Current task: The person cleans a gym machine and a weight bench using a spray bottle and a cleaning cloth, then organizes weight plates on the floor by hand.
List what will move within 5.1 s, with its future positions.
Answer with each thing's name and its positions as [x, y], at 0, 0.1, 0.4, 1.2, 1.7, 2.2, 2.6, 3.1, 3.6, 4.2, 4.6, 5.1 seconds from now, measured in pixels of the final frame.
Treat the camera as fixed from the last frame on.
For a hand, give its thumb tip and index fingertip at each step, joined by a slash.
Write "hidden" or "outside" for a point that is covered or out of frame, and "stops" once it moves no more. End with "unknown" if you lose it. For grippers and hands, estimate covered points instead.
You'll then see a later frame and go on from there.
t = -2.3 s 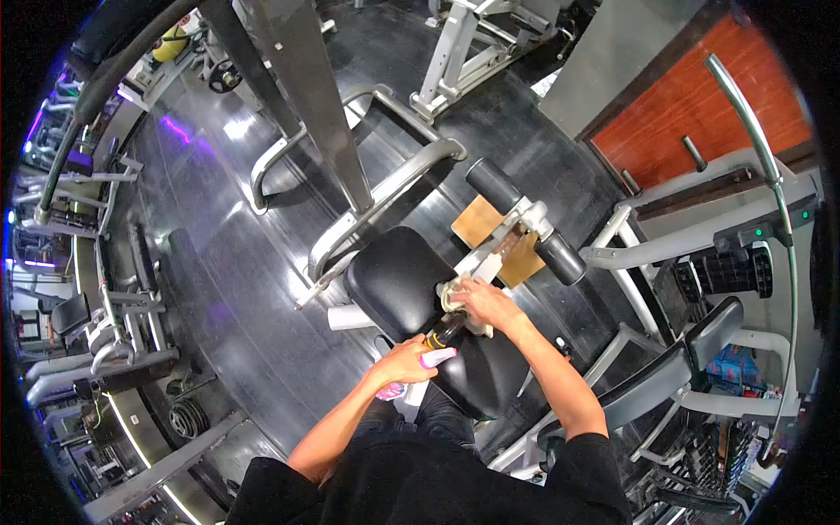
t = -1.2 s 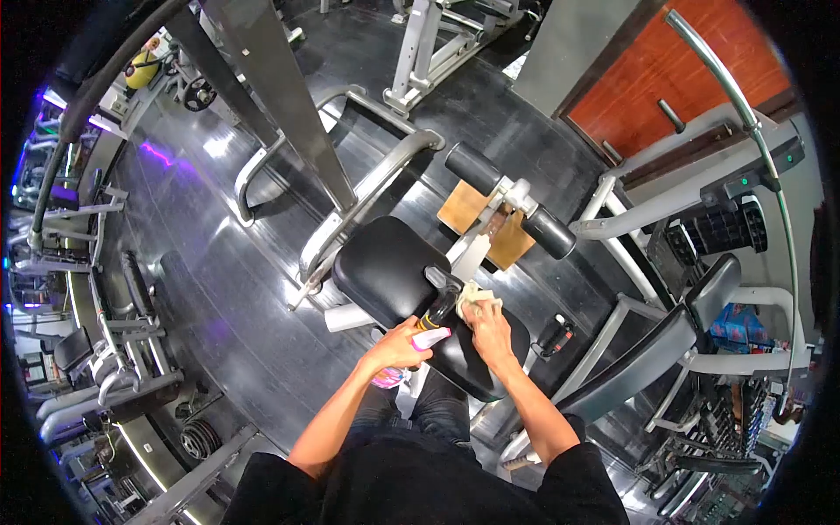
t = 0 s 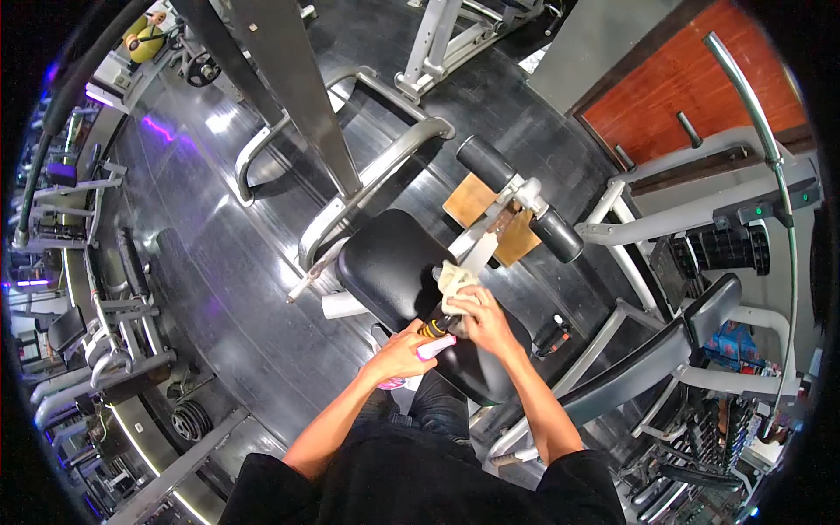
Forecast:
pink spray bottle: [400, 373] [401, 373] [401, 373] [399, 371] [397, 369] [396, 368] [398, 370] [401, 371] [401, 370] [395, 368] [365, 383] [377, 382]
beige cleaning cloth: [455, 285] [460, 281] [456, 303] [462, 318] [465, 326] [459, 351] [456, 292] [466, 304] [444, 264] [471, 330] [442, 310] [445, 320]
black handle attachment with yellow stripes: [441, 323] [441, 321] [438, 325] [434, 324] [440, 320] [441, 319] [442, 318] [443, 319] [442, 317] [444, 317] [421, 341] [420, 341]
left hand: [432, 363]/[448, 339] [433, 362]/[449, 338] [432, 363]/[439, 346] [431, 359]/[436, 348] [428, 357]/[439, 342] [428, 356]/[433, 333] [431, 357]/[432, 336] [433, 360]/[440, 345] [432, 361]/[442, 344] [430, 358]/[432, 334] [397, 379]/[407, 349] [407, 376]/[413, 351]
right hand: [471, 315]/[452, 301] [475, 303]/[457, 289] [468, 332]/[450, 322] [438, 313]/[435, 309] [462, 323]/[455, 310] [473, 340]/[461, 326] [463, 287]/[452, 273] [481, 301]/[464, 287] [451, 277]/[430, 270] [488, 317]/[479, 300] [447, 334]/[431, 316] [450, 365]/[432, 347]

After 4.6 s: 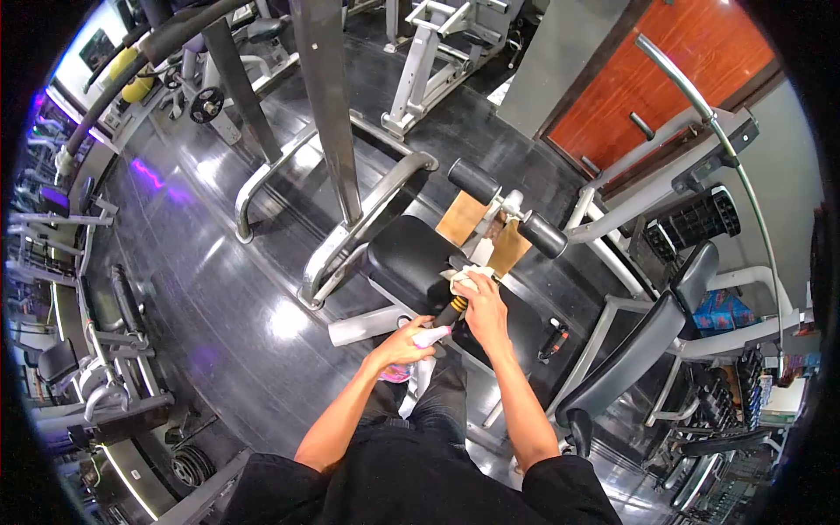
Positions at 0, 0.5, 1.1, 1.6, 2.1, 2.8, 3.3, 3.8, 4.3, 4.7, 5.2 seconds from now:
pink spray bottle: [402, 364] [411, 366] [413, 368] [413, 362] [407, 351] [401, 346] [381, 352] [366, 353] [377, 352] [402, 351] [432, 357]
beige cleaning cloth: [467, 278] [469, 288] [488, 321] [457, 340] [460, 326] [446, 319] [446, 310] [427, 304] [437, 318] [444, 359] [516, 315]
black handle attachment with yellow stripes: [450, 314] [448, 318] [454, 315] [462, 302] [467, 295] [475, 311] [473, 296] [454, 296] [465, 313] [463, 323] [467, 316]
left hand: [433, 353]/[438, 325] [440, 353]/[442, 330] [441, 355]/[441, 337] [441, 349]/[443, 327] [426, 335]/[434, 304] [413, 321]/[420, 300] [388, 333]/[395, 310] [375, 337]/[386, 310] [388, 341]/[404, 316] [422, 335]/[438, 314] [462, 346]/[475, 327]
right hand: [474, 299]/[459, 285] [479, 332]/[463, 314] [526, 298]/[512, 309] [450, 305]/[451, 311] [499, 292]/[478, 295] [489, 305]/[460, 295] [492, 320]/[463, 296] [462, 321]/[444, 295] [472, 333]/[451, 308] [469, 335]/[446, 331] [543, 298]/[536, 290]

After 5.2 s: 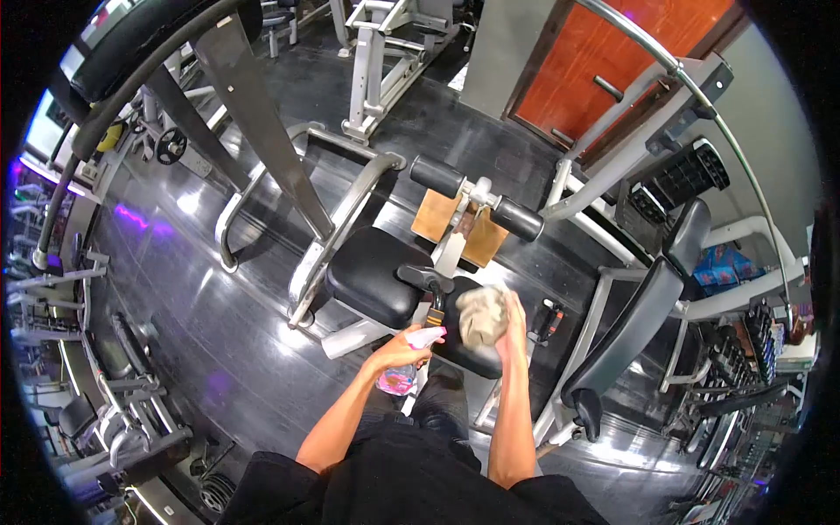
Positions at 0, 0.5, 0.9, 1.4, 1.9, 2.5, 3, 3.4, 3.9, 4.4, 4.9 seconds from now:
beige cleaning cloth: [482, 316] [442, 278] [424, 279] [459, 321] [440, 332] [457, 266] [476, 326] [402, 251] [455, 280] [459, 279] [464, 310]
left hand: [430, 354]/[441, 333] [434, 351]/[431, 339] [434, 352]/[430, 340] [432, 353]/[439, 336] [421, 345]/[421, 328] stops
right hand: [508, 294]/[501, 287] [442, 309]/[436, 302] [423, 279]/[420, 273] [438, 310]/[440, 319] [430, 302]/[425, 312] [449, 281]/[448, 266] [482, 314]/[484, 311] [420, 276]/[413, 267] [463, 294]/[451, 281] [462, 306]/[458, 285] [474, 291]/[471, 283]

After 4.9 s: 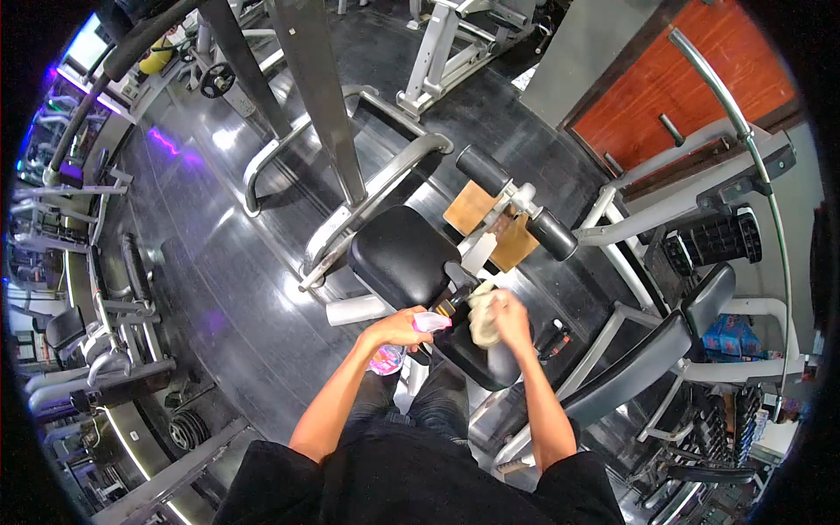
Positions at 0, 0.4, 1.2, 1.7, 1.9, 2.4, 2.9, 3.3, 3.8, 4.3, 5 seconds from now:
pink spray bottle: [394, 350] [393, 351] [397, 350] [396, 351] [397, 351] [398, 325] [414, 309] [399, 325] [400, 349] stops
beige cleaning cloth: [483, 316] [425, 264] [485, 298] [438, 278] [441, 282] [514, 302] [517, 326] [494, 268] [448, 261] [482, 266] [489, 299]
left hand: [432, 339]/[435, 325] [432, 339]/[431, 322] [432, 340]/[428, 322] [432, 338]/[429, 319] [431, 339]/[436, 321] [432, 301]/[434, 297] [449, 291]/[441, 290] [437, 316]/[447, 306] [440, 341]/[431, 333] stops
right hand: [498, 300]/[497, 290] [445, 277]/[436, 272] [484, 290]/[488, 284] [460, 308]/[451, 293] [475, 304]/[461, 286] [537, 314]/[540, 304] [540, 333]/[541, 323] [495, 278]/[497, 263] [469, 285]/[465, 274] [489, 261]/[490, 262] [484, 323]/[483, 313]

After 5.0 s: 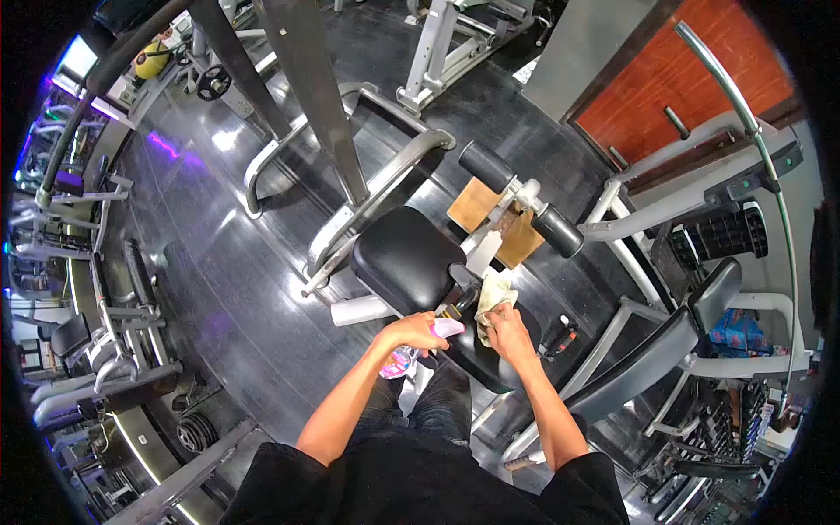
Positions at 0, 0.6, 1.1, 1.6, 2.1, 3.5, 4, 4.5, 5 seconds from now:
beige cleaning cloth: [495, 302] [485, 277] [495, 292] [481, 316] [480, 317] [480, 248] [443, 258] [458, 256] [483, 252]
right hand: [490, 326]/[489, 316] [487, 308]/[491, 291] [475, 321]/[474, 309] [473, 313]/[474, 317] [467, 306]/[458, 311] [486, 233]/[492, 233] [455, 276]/[463, 257] [458, 282]/[466, 251] [478, 253]/[480, 245]

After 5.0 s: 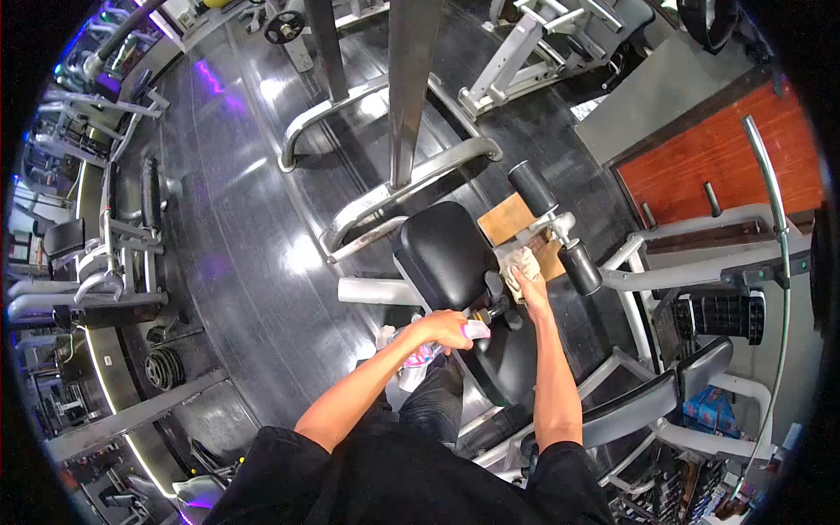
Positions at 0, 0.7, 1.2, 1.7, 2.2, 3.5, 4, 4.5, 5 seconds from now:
pink spray bottle: [429, 349] [427, 349] [428, 349] [428, 349] [415, 343] [369, 411] [383, 428] [418, 368] [414, 367]
beige cleaning cloth: [520, 268] [505, 260] [519, 302] [514, 285] [530, 333] [473, 399] [489, 389] [499, 281] [500, 290]
black handle attachment with yellow stripes: [482, 316] [482, 315] [482, 316] [480, 317] [477, 317] [464, 327] stops
left hand: [468, 347]/[462, 341] [468, 349]/[459, 337] [468, 346]/[462, 340] [469, 347]/[465, 340] [457, 346]/[473, 337] [398, 405]/[409, 391] [406, 420]/[413, 398] [446, 357]/[452, 337] [445, 363]/[451, 349]
right hand: [516, 267]/[518, 260] [493, 265]/[511, 259] [510, 319]/[526, 299] [510, 321]/[526, 301] [528, 340]/[535, 331] [474, 423]/[485, 403] [496, 394]/[508, 382] [493, 303]/[503, 285] [498, 311]/[505, 292]

